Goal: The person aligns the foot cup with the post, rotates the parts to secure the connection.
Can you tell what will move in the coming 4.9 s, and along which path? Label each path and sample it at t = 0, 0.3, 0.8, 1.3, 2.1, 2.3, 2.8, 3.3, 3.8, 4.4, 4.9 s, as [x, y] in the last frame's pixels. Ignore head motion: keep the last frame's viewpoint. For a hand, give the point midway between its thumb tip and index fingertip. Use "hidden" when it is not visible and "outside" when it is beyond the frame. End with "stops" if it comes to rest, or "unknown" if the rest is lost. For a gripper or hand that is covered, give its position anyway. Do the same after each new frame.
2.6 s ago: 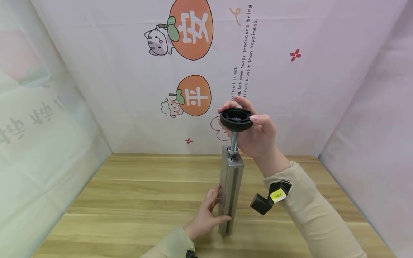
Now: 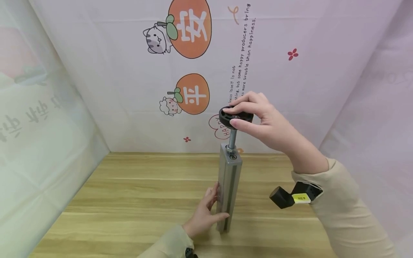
right hand: [232, 119] [230, 119] [236, 116] [236, 116] [237, 113] [244, 109] [243, 105] [245, 106] [244, 107] [244, 111] [240, 112]

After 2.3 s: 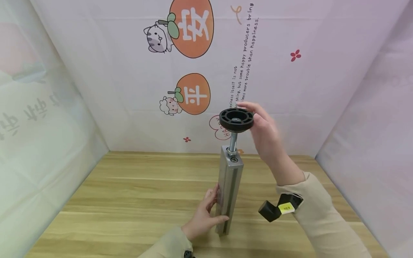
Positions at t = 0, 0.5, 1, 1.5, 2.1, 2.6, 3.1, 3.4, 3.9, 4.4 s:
right hand: [247, 111] [245, 107] [248, 108] [247, 110] [247, 114] [243, 115] [241, 119] [235, 119] [234, 122] [246, 108]

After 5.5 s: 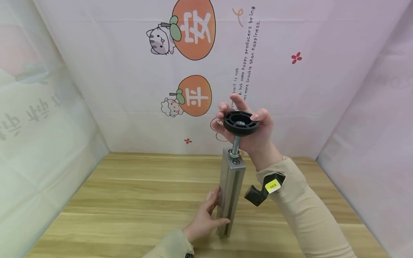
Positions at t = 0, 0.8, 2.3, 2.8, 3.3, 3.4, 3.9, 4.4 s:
right hand: [246, 111] [245, 115] [239, 123] [232, 124] [231, 123] [232, 123] [233, 122] [248, 114]

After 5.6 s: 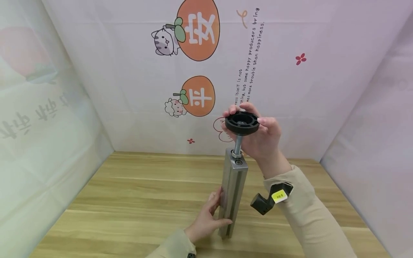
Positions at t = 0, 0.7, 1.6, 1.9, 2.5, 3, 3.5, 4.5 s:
right hand: [253, 116] [249, 118] [240, 124] [239, 125] [240, 122] [236, 121] [249, 115] [252, 112]

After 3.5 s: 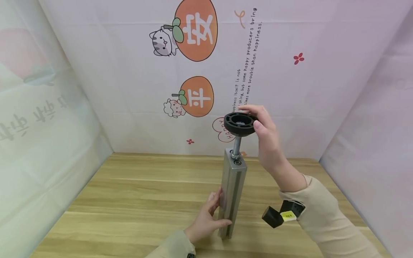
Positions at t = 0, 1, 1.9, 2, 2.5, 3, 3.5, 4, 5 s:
right hand: [247, 115] [250, 112] [253, 113] [254, 113] [249, 116] [242, 124] [238, 123] [235, 124] [253, 112]

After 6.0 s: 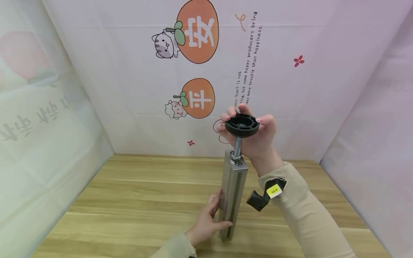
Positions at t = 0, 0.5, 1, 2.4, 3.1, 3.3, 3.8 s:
right hand: [253, 117] [251, 119] [250, 120] [233, 127] [243, 124] [249, 115] [249, 116]

